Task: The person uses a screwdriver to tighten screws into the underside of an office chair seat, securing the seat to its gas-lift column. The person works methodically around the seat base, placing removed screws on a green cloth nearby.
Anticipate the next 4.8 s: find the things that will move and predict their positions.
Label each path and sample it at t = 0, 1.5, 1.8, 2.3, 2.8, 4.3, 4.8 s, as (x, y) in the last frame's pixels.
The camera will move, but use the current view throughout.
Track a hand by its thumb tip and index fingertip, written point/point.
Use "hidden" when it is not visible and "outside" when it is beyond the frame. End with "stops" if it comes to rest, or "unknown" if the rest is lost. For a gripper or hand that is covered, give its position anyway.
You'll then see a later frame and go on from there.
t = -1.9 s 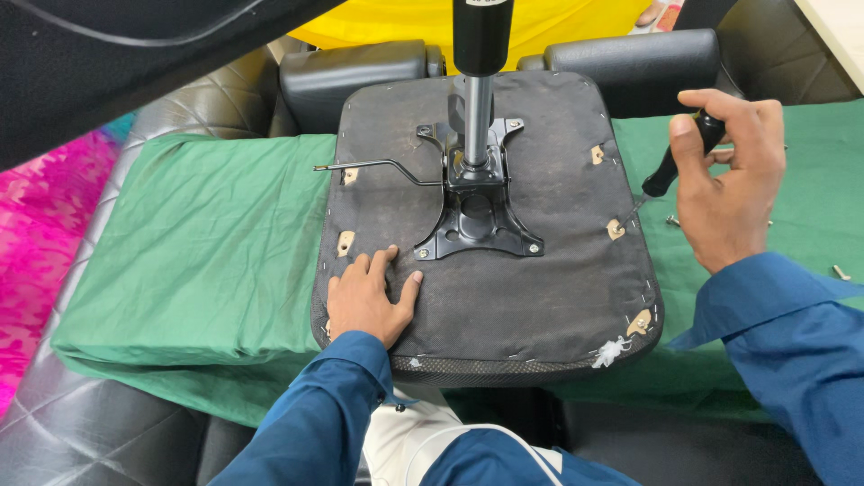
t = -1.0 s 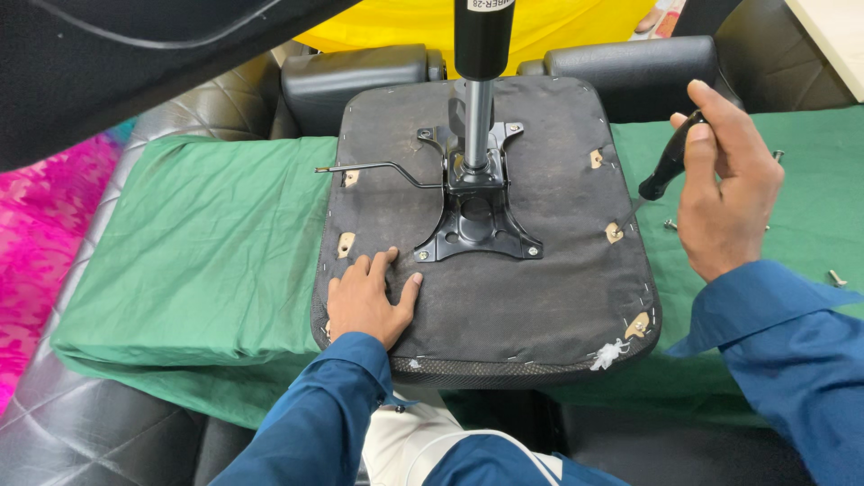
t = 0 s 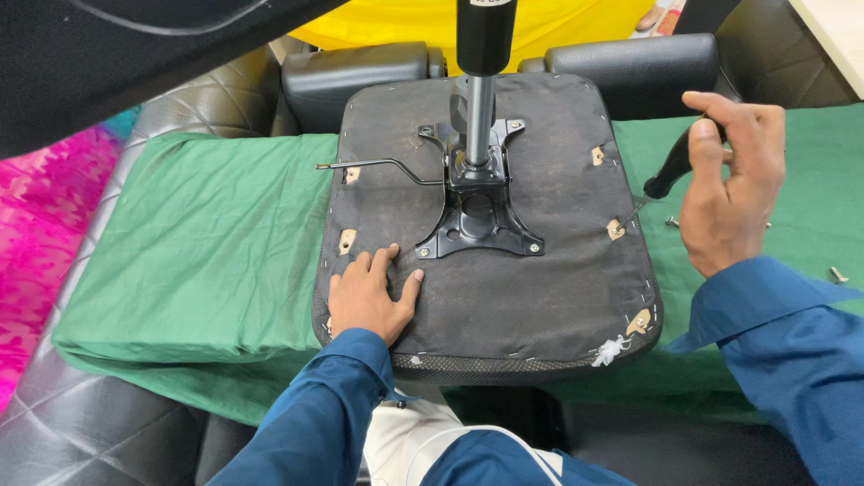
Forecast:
right hand: (697, 125)/(690, 98) (687, 129)/(685, 102) (684, 133)/(692, 117) (687, 139)/(693, 110) (678, 140)/(682, 101) (685, 137)/(694, 97) (691, 142)/(701, 96)

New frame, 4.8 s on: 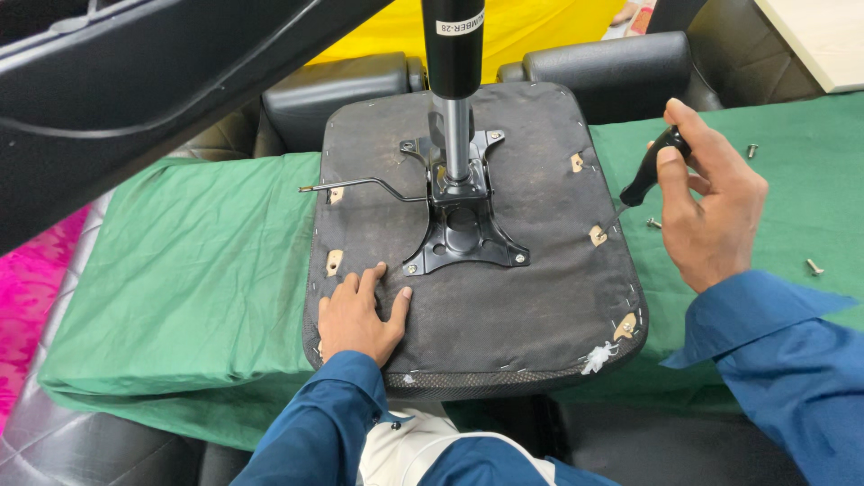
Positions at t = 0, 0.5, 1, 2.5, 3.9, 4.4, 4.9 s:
black-handled screwdriver: (643, 180) (649, 180) (672, 180) (642, 264) stops
silver screw: hidden hidden hidden (735, 229) (729, 247) (713, 190) (625, 159)
left hand: (407, 291)/(382, 267) (406, 291)/(382, 266) (406, 292)/(382, 267) (409, 292)/(384, 266) (409, 292)/(385, 266) (407, 286)/(382, 272) (406, 260)/(383, 249)
right hand: (666, 152)/(672, 107) (665, 154)/(680, 108) (688, 173)/(736, 163) (715, 244)/(744, 229) (730, 253)/(734, 247) (710, 196)/(715, 189) (632, 155)/(637, 146)

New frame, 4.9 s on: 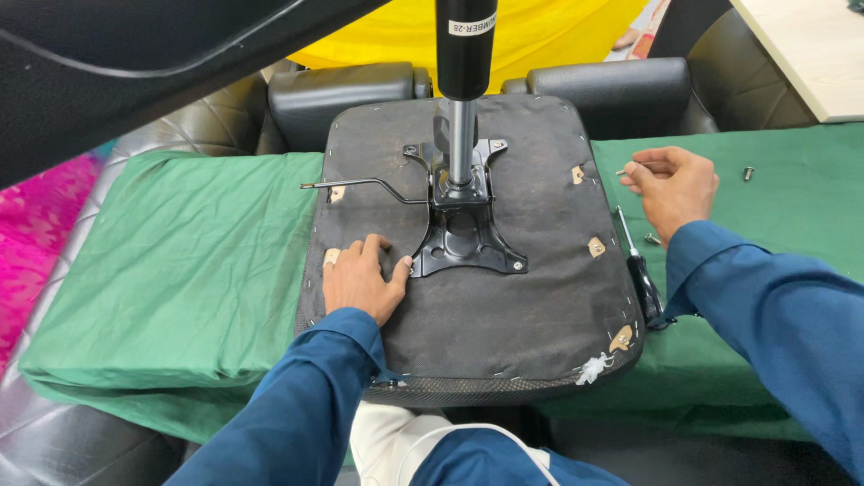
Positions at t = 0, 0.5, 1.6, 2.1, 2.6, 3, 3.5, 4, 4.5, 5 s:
black-handled screwdriver: (637, 270) (637, 270) (637, 270) (637, 270) (637, 270) (637, 270) (637, 270) (635, 270) (641, 263) (664, 180)
silver screw: (625, 171) (590, 170) (588, 168) stops
right hand: (632, 168)/(637, 160) (601, 166)/(605, 154) (586, 169)/(582, 162) (581, 171)/(584, 162) (575, 172)/(588, 166) (580, 179)/(596, 154) (649, 219)/(662, 206) (634, 279)/(647, 255) (646, 273)/(655, 256) (678, 180)/(726, 161)

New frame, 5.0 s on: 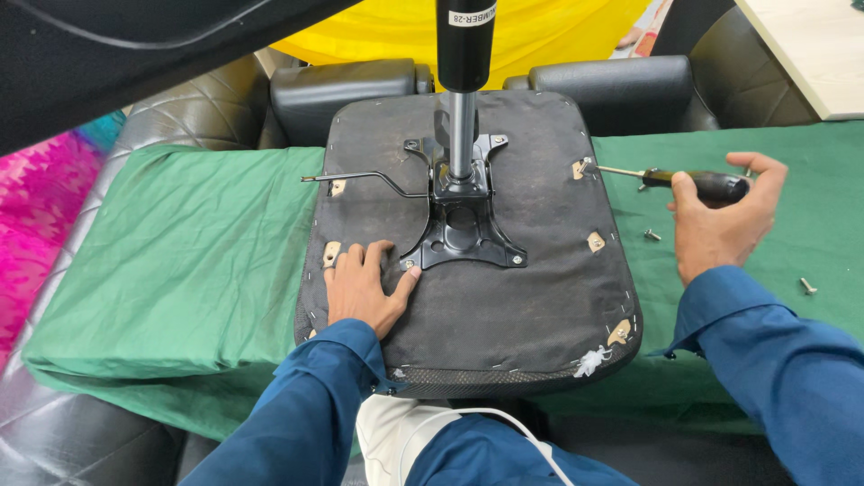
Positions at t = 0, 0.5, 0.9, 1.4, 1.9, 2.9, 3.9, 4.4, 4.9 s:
black-handled screwdriver: (670, 180) (671, 136) (656, 131) (639, 120) (640, 108) (623, 81) (629, 86) (615, 87) (626, 86)
right hand: (681, 180)/(730, 162) (692, 124)/(740, 97) (671, 117)/(715, 90) (648, 107)/(686, 76) (656, 85)/(689, 49) (634, 56)/(641, 13) (649, 51)/(649, 27) (624, 59)/(627, 37) (640, 50)/(641, 33)

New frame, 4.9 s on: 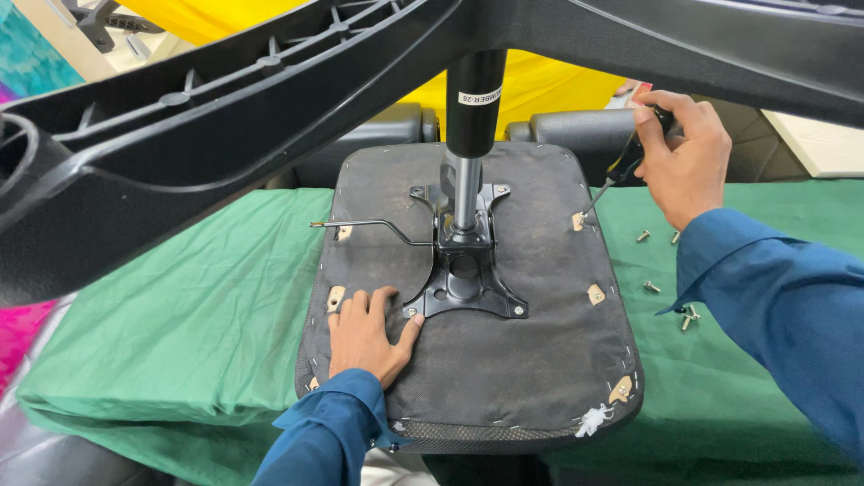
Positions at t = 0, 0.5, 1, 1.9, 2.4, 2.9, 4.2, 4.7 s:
black-handled screwdriver: (629, 158) (627, 166) (623, 163) (617, 160) (615, 148) (618, 151) (616, 161) (608, 161)
right hand: (641, 117)/(643, 101) (636, 134)/(641, 110) (634, 129)/(635, 108) (630, 125)/(627, 95) (622, 111)/(626, 84) (623, 120)/(627, 82) (617, 130)/(624, 98) (610, 126)/(610, 100)

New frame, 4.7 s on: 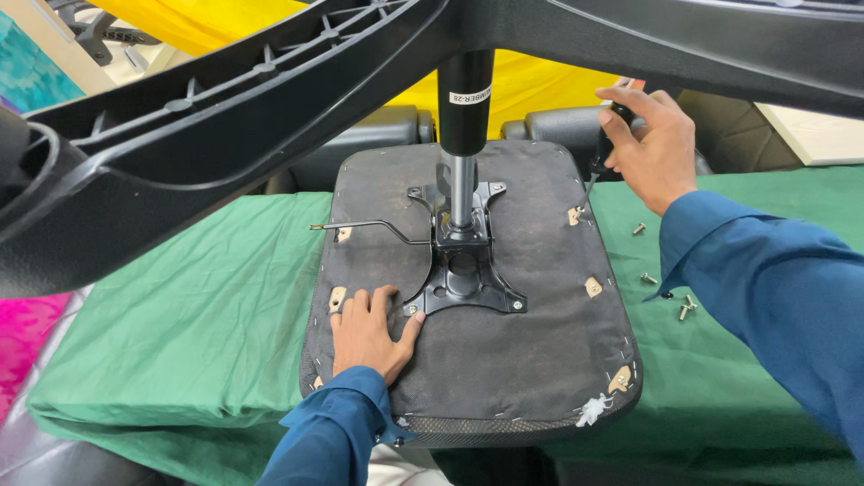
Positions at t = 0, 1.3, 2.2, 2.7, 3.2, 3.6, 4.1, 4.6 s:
right hand: (604, 117)/(604, 92) (614, 116)/(612, 85) (607, 114)/(608, 86) (614, 114)/(619, 87) (612, 112)/(616, 86) (615, 116)/(613, 89) (625, 113)/(617, 86) (619, 116)/(614, 82)

